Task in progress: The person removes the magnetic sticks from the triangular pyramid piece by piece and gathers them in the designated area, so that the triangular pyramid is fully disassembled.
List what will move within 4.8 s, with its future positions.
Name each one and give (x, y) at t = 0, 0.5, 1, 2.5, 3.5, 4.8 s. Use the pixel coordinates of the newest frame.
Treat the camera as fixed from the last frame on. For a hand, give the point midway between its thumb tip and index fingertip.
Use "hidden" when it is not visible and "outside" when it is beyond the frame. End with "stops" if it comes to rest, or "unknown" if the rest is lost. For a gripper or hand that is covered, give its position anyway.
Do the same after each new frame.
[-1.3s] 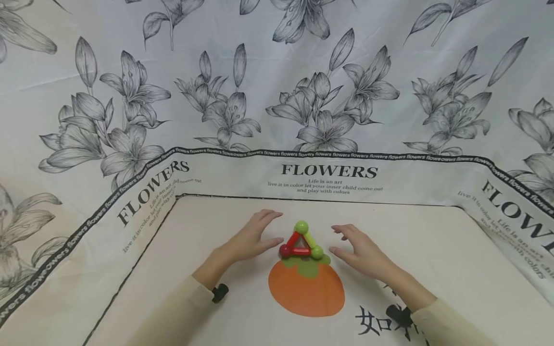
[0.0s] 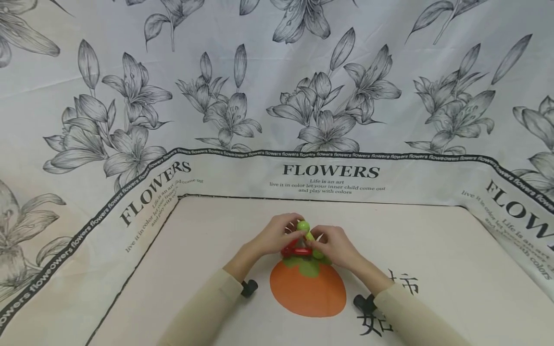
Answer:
green magnetic ball: (303, 227) (293, 224) (281, 230) (279, 251) stops
green magnetic ball: (318, 253) (318, 251) (325, 249) (333, 251) hidden hidden
red magnetic ball: (287, 252) (288, 253) (295, 261) (314, 271) stops
red magnetic stick: hidden hidden (291, 232) (292, 244) stops
red magnetic stick: (293, 244) (289, 240) (288, 245) (293, 259) (289, 257) (296, 263)
red magnetic stick: hidden (307, 238) (311, 242) (318, 245) hidden hidden
red magnetic stick: (302, 252) (302, 252) (310, 255) (325, 264) stops
blue magnetic stick: hidden (295, 240) (297, 245) (311, 256) stops
lime magnetic stick: (310, 238) (318, 237) (333, 240) (348, 252) stops
left hand: (315, 228) (304, 222) (292, 232) (290, 252) stops
right hand: (316, 240) (324, 240) (337, 242) (352, 254) (299, 259) (302, 254)

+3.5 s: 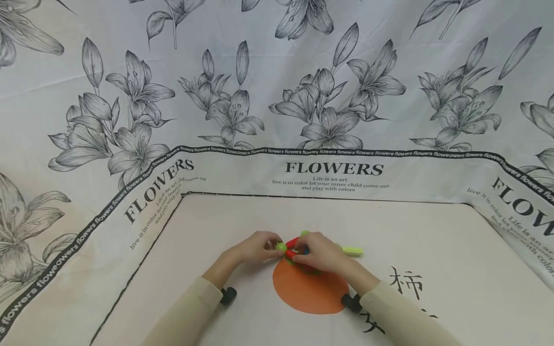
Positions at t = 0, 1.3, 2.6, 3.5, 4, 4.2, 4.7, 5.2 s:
green magnetic ball: (281, 248) (279, 245) (279, 247) (288, 219) (294, 213) (290, 218) stops
left hand: (292, 249) (290, 247) (290, 250) (297, 221) (303, 213) (302, 213) (299, 234) (303, 245)
right hand: (301, 257) (304, 252) (299, 245) (316, 237) stops

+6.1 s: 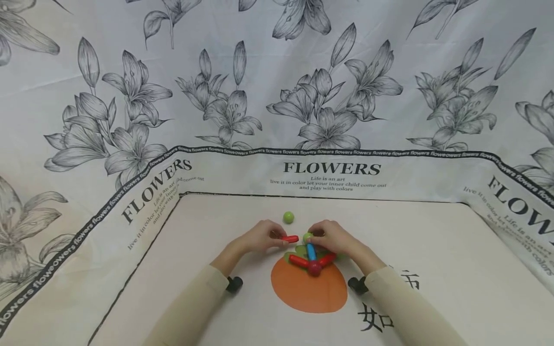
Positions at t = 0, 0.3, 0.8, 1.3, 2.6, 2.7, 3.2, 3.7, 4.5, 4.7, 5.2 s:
red magnetic stick: (290, 238) (279, 234) (241, 232) (200, 236) (190, 239) stops
red magnetic stick: (299, 260) (299, 260) (299, 260) (299, 260) (299, 260) (299, 260) (299, 260) (298, 261) (295, 259) (291, 261) (257, 254)
left hand: (296, 242) (286, 238) (247, 235) (208, 239) (257, 245) (268, 249) (297, 260) (304, 262) (301, 263) (295, 263) (263, 257)
right hand: (315, 237) (315, 236) (314, 237) (314, 237) (323, 256) (322, 259) (319, 267) stops

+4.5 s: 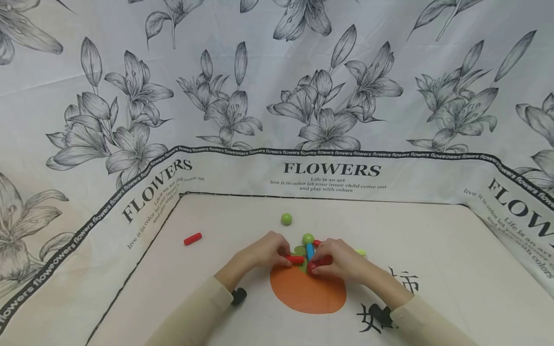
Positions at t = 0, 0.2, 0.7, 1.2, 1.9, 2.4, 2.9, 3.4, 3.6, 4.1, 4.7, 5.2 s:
green magnetic ball: (308, 239) (308, 239) (308, 239) (308, 239) (308, 239) (308, 239) (308, 239) (301, 248) (300, 250) (299, 250) (300, 250) (294, 250)
red magnetic ball: (313, 269) (312, 268) (312, 269) (312, 268) (312, 268) (313, 269) (313, 269) (316, 278) stops
red magnetic stick: (295, 259) (291, 261) (257, 253) (226, 239) stops
blue magnetic stick: (310, 252) (310, 252) (310, 252) (310, 252) (310, 252) (310, 252) (310, 252) (308, 262) stops
left hand: (300, 263) (295, 263) (263, 257) (233, 244) (231, 242) (251, 235) (298, 244) (311, 250) (312, 253) (311, 253) (311, 253) (306, 252)
right hand: (319, 268) (317, 267) (317, 267) (318, 267) (319, 267) (327, 250) (326, 246) (318, 251) stops

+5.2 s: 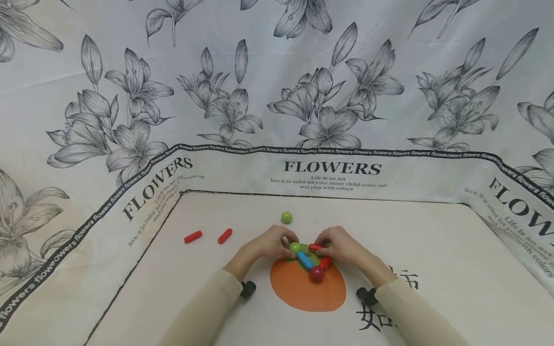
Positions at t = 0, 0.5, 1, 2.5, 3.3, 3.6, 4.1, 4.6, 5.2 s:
green magnetic ball: (294, 248) (294, 248) (294, 248) (288, 242) (272, 219) stops
left hand: (306, 251) (306, 251) (306, 251) (299, 245) (282, 220) (282, 219) (276, 218) (301, 254) (312, 263)
right hand: (322, 250) (323, 248) (317, 253) (310, 264) (314, 264) (322, 270) (324, 276) stops

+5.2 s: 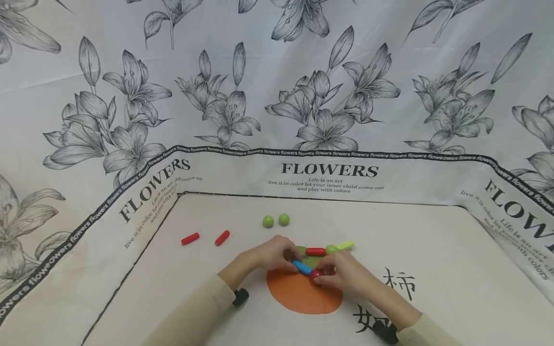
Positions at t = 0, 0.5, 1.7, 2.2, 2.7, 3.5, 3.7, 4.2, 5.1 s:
red magnetic ball: (316, 276) (316, 276) (314, 273) (309, 271) (310, 272) (302, 262) (301, 257) (300, 255) (278, 249)
red magnetic stick: (316, 252) (316, 252) (316, 252) (314, 249) (313, 248) (313, 242) stops
blue magnetic stick: (302, 267) (300, 265) (217, 254) (207, 251) stops
left hand: (309, 265) (306, 265) (225, 255) (214, 252) (217, 251) (296, 259) (309, 259) (312, 257) (290, 251)
right hand: (322, 276) (322, 276) (317, 274) (316, 272) (329, 262) (323, 259) stops

